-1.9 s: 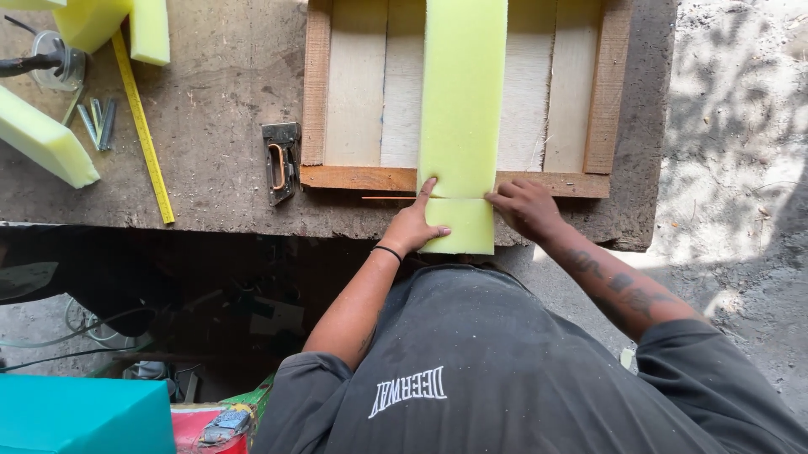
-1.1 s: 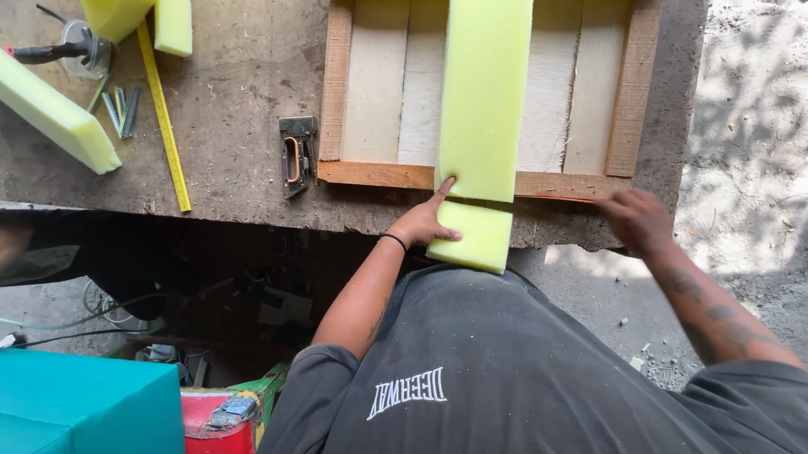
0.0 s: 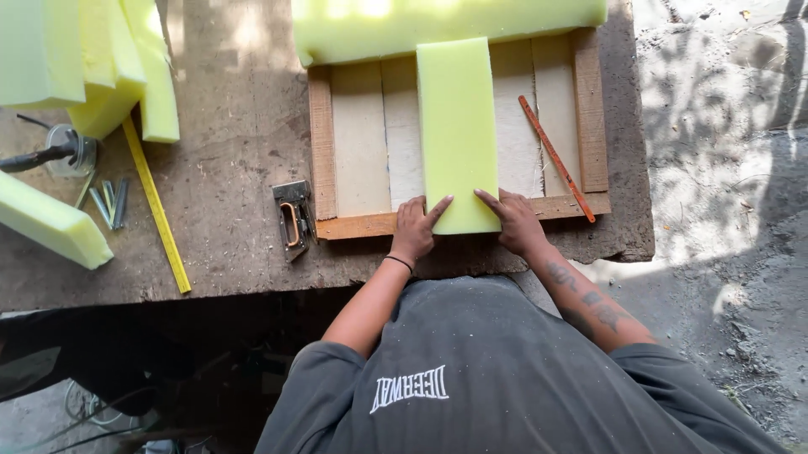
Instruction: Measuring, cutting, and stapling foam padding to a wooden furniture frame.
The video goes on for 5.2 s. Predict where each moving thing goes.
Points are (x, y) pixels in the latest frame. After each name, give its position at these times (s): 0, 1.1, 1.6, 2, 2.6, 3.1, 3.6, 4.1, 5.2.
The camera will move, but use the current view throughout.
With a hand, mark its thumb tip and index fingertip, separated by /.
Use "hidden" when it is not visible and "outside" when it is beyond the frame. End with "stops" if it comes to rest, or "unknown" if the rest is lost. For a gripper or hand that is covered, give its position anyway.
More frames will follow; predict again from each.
metal staple gun: (292, 219) (292, 219) (286, 203) (282, 280) (419, 237) (421, 236) (462, 243) (459, 241) (447, 230)
left hand: (443, 225)/(450, 199) (393, 227)/(385, 187) (302, 215)/(271, 205) (290, 265)/(286, 268) (431, 254)/(420, 255) (432, 254)/(422, 251) (467, 258)/(455, 255) (462, 257)/(455, 254) (457, 244)/(444, 243)
right hand: (497, 225)/(477, 190) (443, 241)/(428, 203) (458, 237)/(431, 201) (458, 238)/(422, 199) (461, 231)/(416, 194) (454, 231)/(420, 194) (443, 181)/(419, 182) (440, 181)/(418, 182) (441, 178)/(425, 164)

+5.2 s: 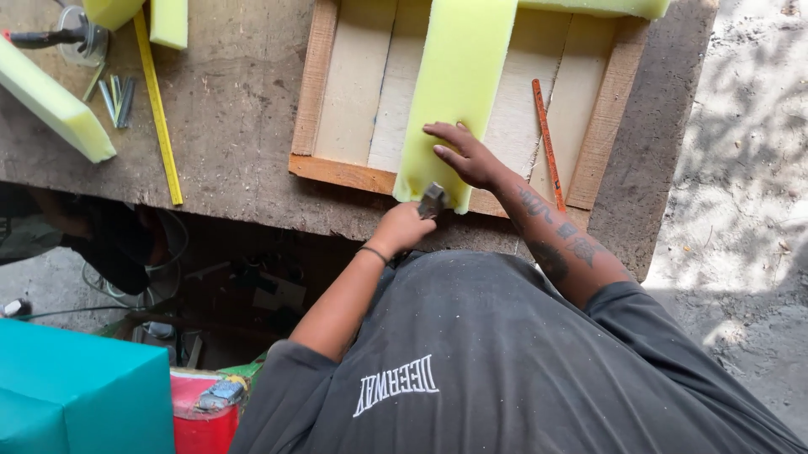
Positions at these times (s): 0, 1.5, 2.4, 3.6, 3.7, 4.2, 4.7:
metal staple gun: (431, 203) (320, 124) (320, 124) (320, 124) (320, 124) (321, 115) outside
left hand: (434, 221)/(426, 215) (440, 15)/(431, 2) (455, 12)/(458, 7) (453, 18)/(441, 2) (436, 23)/(417, 12) (347, 138)/(323, 120) (441, 17)/(443, 19)
right hand: (436, 148)/(423, 128) (477, 77)/(504, 31) (485, 8)/(485, 21) (471, 7)/(477, 11) (470, 7)/(479, 10) (469, 7)/(481, 9) (476, 15)/(477, 18)

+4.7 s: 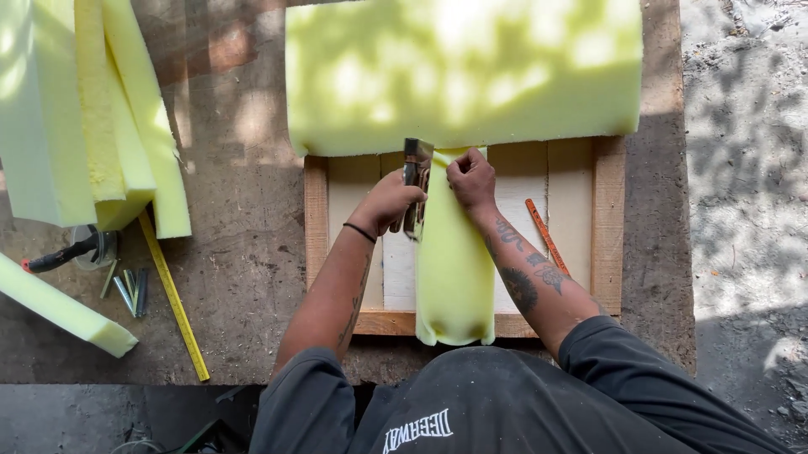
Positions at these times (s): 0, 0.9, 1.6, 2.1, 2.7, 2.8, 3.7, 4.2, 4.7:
metal staple gun: (414, 187) (442, 149) (433, 152) (441, 150) (348, 247) stops
left hand: (428, 194)/(429, 190) (439, 167)/(430, 168) (431, 172)/(424, 175) (433, 169)/(428, 174) (413, 169)/(412, 166) (435, 154)/(434, 150) (411, 162)/(400, 158) (436, 229)/(423, 198) (397, 329)/(390, 310)
right hand: (456, 164)/(457, 165) (462, 158)/(452, 171) (462, 158)/(453, 170) (463, 157)/(454, 168) (469, 150)/(472, 147) (470, 150)/(473, 145) (482, 145)/(493, 149) (467, 234)/(483, 196) (518, 330)/(511, 310)

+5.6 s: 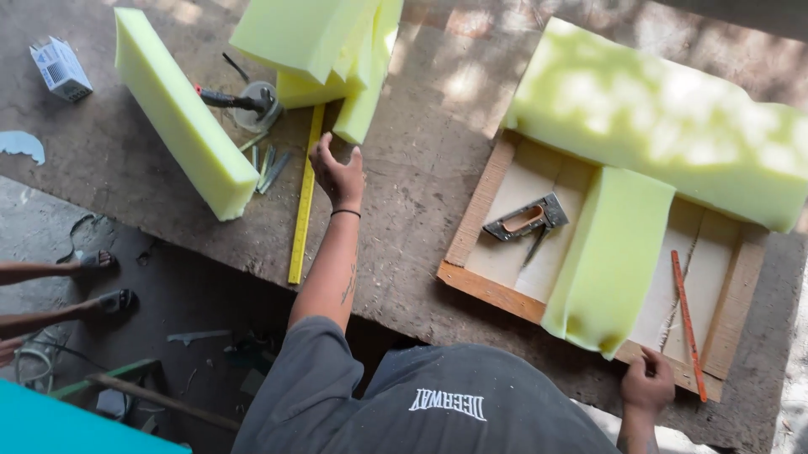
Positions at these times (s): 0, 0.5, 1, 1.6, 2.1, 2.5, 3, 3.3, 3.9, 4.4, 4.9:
wide yellow foam block: (297, 28) outside (202, 11) (247, 63) stops
long rough-edged yellow foam slab: (352, 38) (352, 38) (352, 38) outside outside (598, 168) (553, 171) (555, 178) (192, 49) stops
thick yellow foam strip: (322, 86) (322, 86) (322, 86) (322, 86) (322, 86) (322, 86) (322, 86) (322, 86) (322, 86) (362, 12) (592, 171)
left hand: (353, 149)/(329, 135) (302, 37)/(276, 17) (156, 56)/(122, 110) (394, 62)/(376, 18) (256, 35)/(246, 9) (417, 222)/(430, 185) (465, 239)/(472, 212) (471, 221)/(466, 198) (293, 97)/(300, 109) (335, 80)/(347, 92) (457, 249)/(468, 222)

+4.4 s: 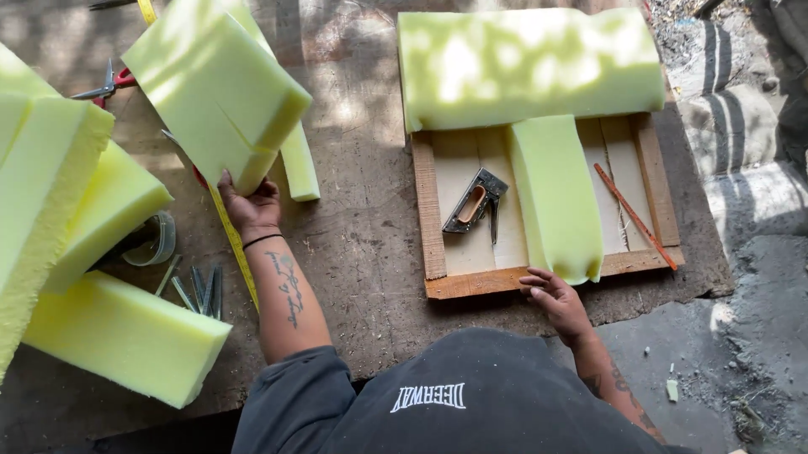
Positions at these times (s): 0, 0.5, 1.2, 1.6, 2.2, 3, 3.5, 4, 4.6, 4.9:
orange hacksaw blade: (635, 216) (635, 216) (635, 216) (635, 216) (635, 216) (635, 216) (635, 216) (635, 216) (635, 216) (589, 178)
thick yellow foam strip: (217, 88) (531, 150) (616, 191) (723, 166) (696, 158) (778, 220) (722, 218) (694, 197) (678, 197) (678, 197)
narrow yellow foam strip: hidden hidden (526, 174) (646, 153) (648, 156) (471, 250) (443, 230) (454, 223) stops
left hand: (225, 167)/(243, 171) (449, 274)/(441, 241) (509, 252)/(454, 205) (670, 277)/(612, 193) (651, 242)/(642, 180) (438, 314)/(424, 245) (468, 269)/(423, 246) (475, 254)/(423, 239) (528, 269)/(511, 250) (508, 274)/(500, 256)
right hand: (533, 290)/(530, 267) (541, 220)/(590, 165) (605, 260)/(629, 219) (644, 257)/(640, 243) (677, 241)/(735, 177) outside (747, 248)/(753, 228) (720, 217)/(719, 209) (693, 207)/(698, 189) (608, 199)/(611, 170)

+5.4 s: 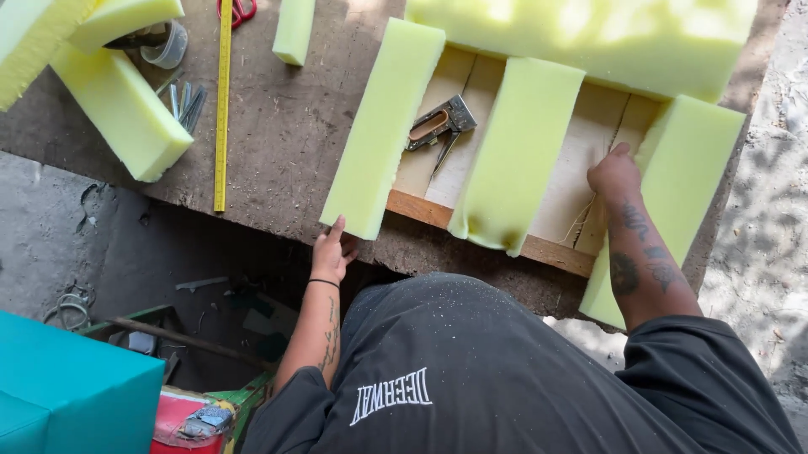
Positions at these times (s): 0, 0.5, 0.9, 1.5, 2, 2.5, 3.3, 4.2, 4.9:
orange hacksaw blade: (635, 152) (695, 124) (483, 192) (384, 258) (384, 215) (383, 184) (367, 169) (360, 173) (313, 184)
metal staple gun: (439, 124) (439, 124) (439, 124) (431, 117) (423, 112) (298, 95) (290, 99) stops
narrow yellow foam strip: (384, 129) (258, 155) (346, 146) (423, 186) (438, 139) (402, 143) (393, 139) (383, 123) (383, 123)
left hand: (345, 209)/(331, 221) (104, 192)/(119, 180) (177, 72)/(192, 65) (431, 154)/(443, 126) (437, 130)/(444, 103) (317, 128)/(306, 91) (422, 36)/(415, 29) (353, 148)/(365, 138) (310, 140)/(315, 150)
right hand: (595, 168)/(620, 157) (745, 97)/(737, 106) (468, 178)/(472, 136) (452, 250)/(447, 230) (407, 234)/(460, 204) (389, 214)/(426, 189) (365, 194)/(405, 174) (389, 197)/(410, 188) (413, 241)/(410, 230)

